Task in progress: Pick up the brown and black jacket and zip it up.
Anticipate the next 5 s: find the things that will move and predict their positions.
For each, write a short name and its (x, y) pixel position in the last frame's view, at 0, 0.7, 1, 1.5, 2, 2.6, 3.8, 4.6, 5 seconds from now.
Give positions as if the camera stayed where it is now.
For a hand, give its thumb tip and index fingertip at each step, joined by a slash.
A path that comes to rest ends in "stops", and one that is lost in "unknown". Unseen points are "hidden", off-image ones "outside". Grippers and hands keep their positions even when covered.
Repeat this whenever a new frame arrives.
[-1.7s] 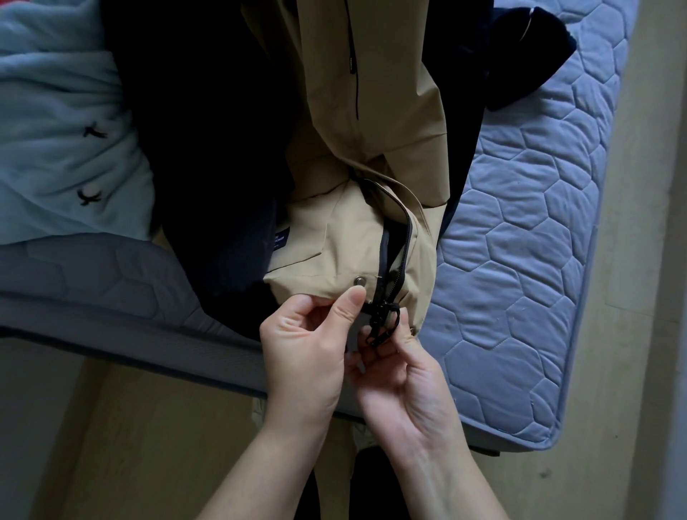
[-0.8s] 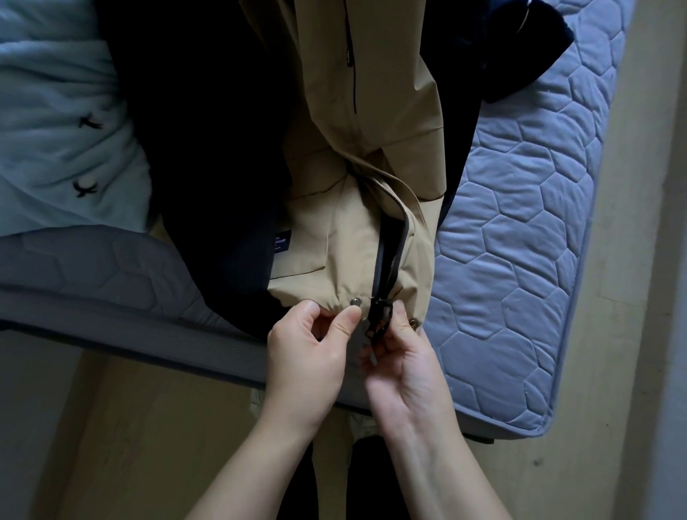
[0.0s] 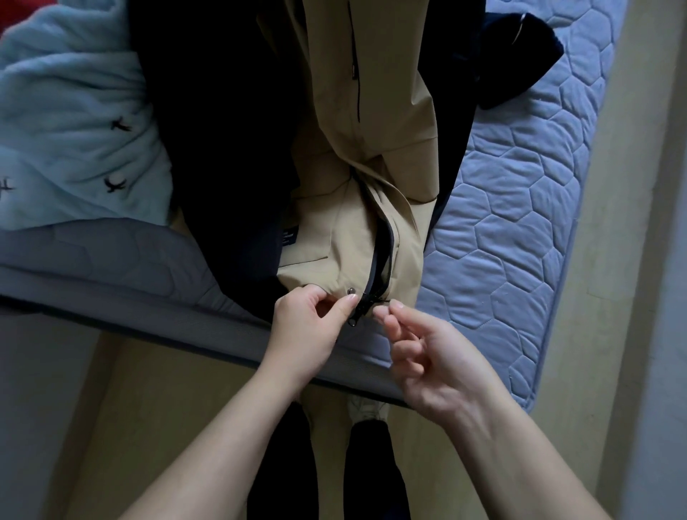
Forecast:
brown and black jacket: (322, 139) (323, 107) (331, 54) (317, 67) (290, 29) (285, 35) (287, 54) (282, 61) (281, 65)
left hand: (355, 292)/(340, 313) (318, 323)/(318, 351) (329, 249)/(312, 251) (357, 270)/(329, 281) (335, 270)/(300, 281) (324, 222)/(315, 239) (330, 170)/(319, 189) (333, 180)/(321, 184) (330, 181)/(314, 193)
right hand: (382, 304)/(373, 312) (378, 243)/(379, 255) (388, 217)/(401, 225) (368, 173)/(367, 176) (334, 93)/(326, 108) (334, 52)/(316, 48) (390, 11)/(375, 30) (306, 133)/(312, 134) (314, 114)/(323, 117)

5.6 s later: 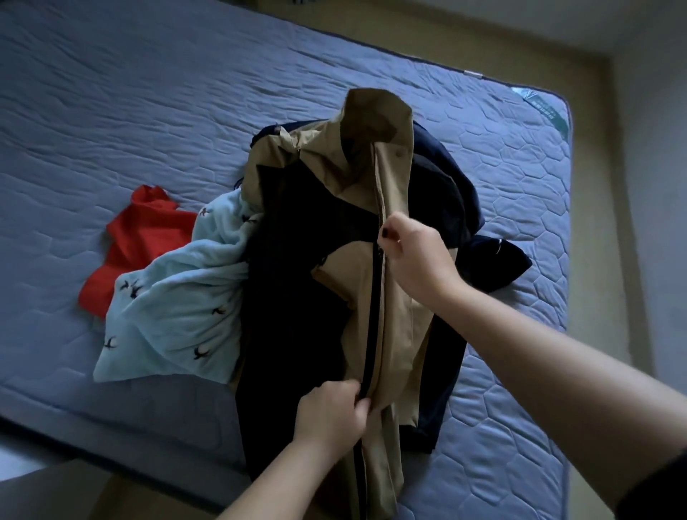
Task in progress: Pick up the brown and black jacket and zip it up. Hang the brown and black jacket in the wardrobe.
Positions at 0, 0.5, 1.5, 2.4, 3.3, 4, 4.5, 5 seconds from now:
brown and black jacket: (349, 311) (372, 291) (404, 367) hidden hidden hidden hidden hidden
left hand: (371, 393)/(364, 405) (360, 183)/(373, 169) unknown
right hand: (381, 236)/(381, 240) (397, 261)/(399, 264) (445, 150)/(456, 157) unknown

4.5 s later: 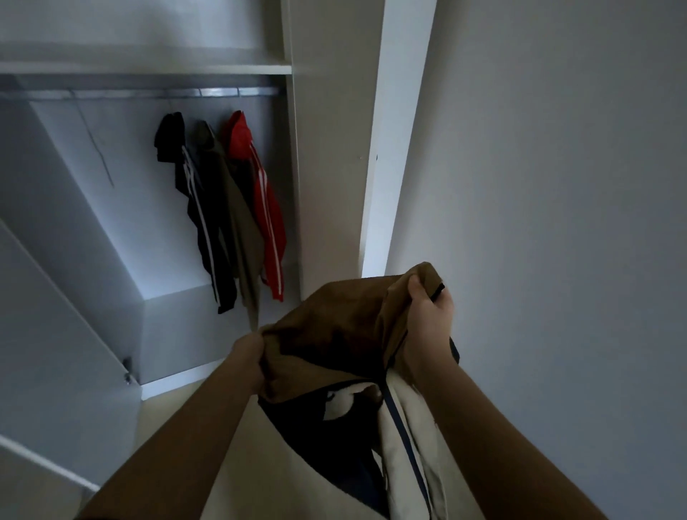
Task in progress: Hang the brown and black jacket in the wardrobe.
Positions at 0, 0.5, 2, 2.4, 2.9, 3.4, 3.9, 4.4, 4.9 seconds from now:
brown and black jacket: (360, 397) (217, 358) (94, 223) (101, 229) (103, 254) (122, 276) (145, 256) (145, 255) (152, 261)
white wire hanger: (94, 145) (94, 145) (83, 134) (91, 123) (133, 159) (173, 176) (164, 189) (155, 210) (144, 184)
left hand: (269, 336)/(275, 339) (181, 269)/(194, 278) (47, 190)/(61, 192) (47, 188)/(64, 198) (67, 193)/(83, 202) (107, 191)/(118, 201) (119, 158)/(121, 166) (98, 131)/(90, 147) (111, 168)/(123, 187)
right hand: (415, 277)/(410, 277) (301, 279)/(297, 282) (94, 152)/(89, 154) (111, 140)/(105, 144) (160, 186)/(159, 191) (212, 168)/(194, 187) (205, 203)/(202, 219) (179, 215)/(176, 229) (157, 189)/(151, 192)

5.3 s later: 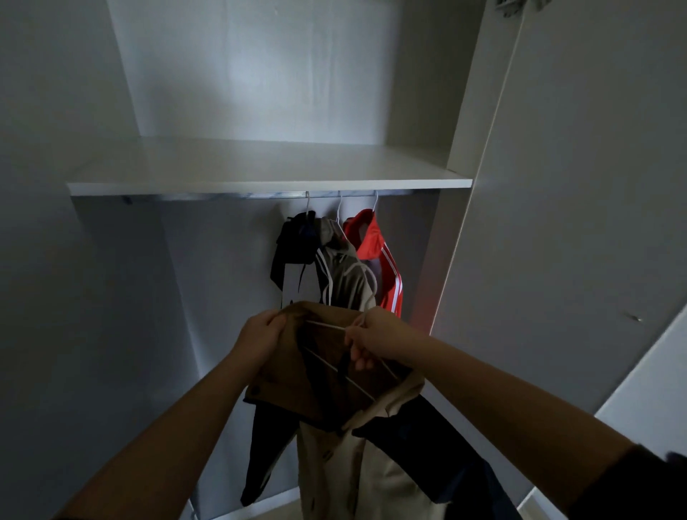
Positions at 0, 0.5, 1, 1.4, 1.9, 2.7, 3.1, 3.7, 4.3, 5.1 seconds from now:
brown and black jacket: (354, 440) (309, 355) (275, 291) (274, 278) (278, 283) (273, 297) (286, 307) (288, 309) (278, 312) (282, 314)
white wire hanger: (349, 343) (303, 297) (274, 237) (275, 220) (281, 230) stops
left hand: (281, 313)/(292, 319) (246, 268)/(251, 278) (228, 250)/(226, 254) (225, 246)/(226, 250) (235, 255)/(234, 258) (238, 258)/(238, 262) (271, 300)/(273, 303) (276, 303)/(275, 310) (264, 305)/(265, 312) (269, 305)/(269, 303)
right hand: (347, 330)/(347, 347) (299, 288)/(302, 296) (272, 230)/(272, 239) (270, 219)/(274, 224) (281, 223)/(286, 223) (282, 298)/(285, 288) (301, 299)/(294, 292) (302, 291)/(291, 286) (263, 295)/(262, 296) (261, 289)/(267, 291)

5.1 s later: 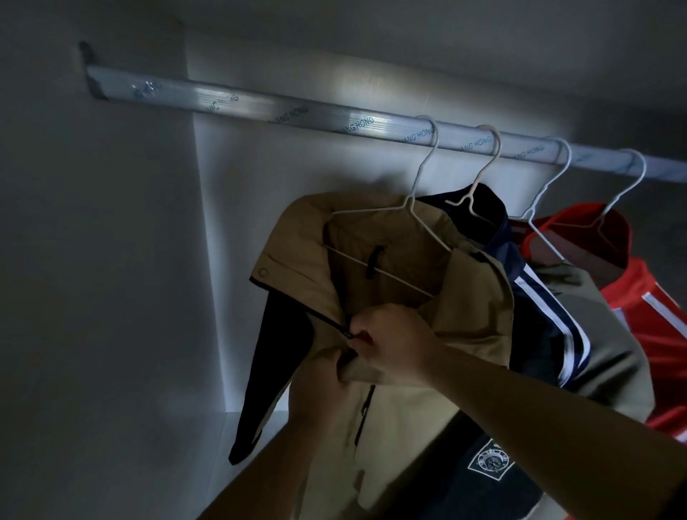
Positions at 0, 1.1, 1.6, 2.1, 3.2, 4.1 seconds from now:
brown and black jacket: (381, 397) (395, 357) (401, 350) (390, 357) (392, 393) (402, 319)
white wire hanger: (400, 227) (400, 227) (400, 227) (406, 204) (424, 183) (420, 192)
navy track jacket with white stripes: (542, 322) (542, 322) (542, 322) (542, 322) (542, 322) (474, 338)
left hand: (353, 364)/(354, 358) (364, 339)/(358, 342) (335, 223)/(329, 241) (385, 216)/(384, 211) (416, 212)/(421, 222) (419, 142)/(430, 111)
right hand: (348, 335)/(359, 342) (385, 212)/(403, 226) (450, 256)/(460, 248) (413, 309)/(418, 250) (397, 390)/(412, 419) (465, 248)/(477, 223)

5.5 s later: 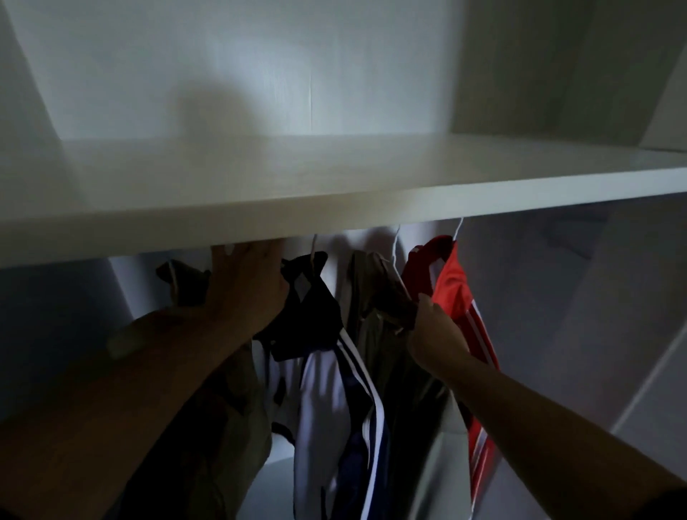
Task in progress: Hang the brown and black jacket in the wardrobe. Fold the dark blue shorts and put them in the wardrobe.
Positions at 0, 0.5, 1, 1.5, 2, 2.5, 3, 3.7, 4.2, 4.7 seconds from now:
navy track jacket with white stripes: (327, 397) (337, 412) (337, 412) hidden hidden hidden hidden hidden hidden hidden
olive grey jacket: (413, 397) (406, 434) (406, 434) hidden hidden hidden hidden hidden hidden hidden
left hand: (272, 276)/(275, 223) (401, 416)/(402, 360) unknown
right hand: (411, 324)/(413, 305) (493, 457)/(491, 401) unknown

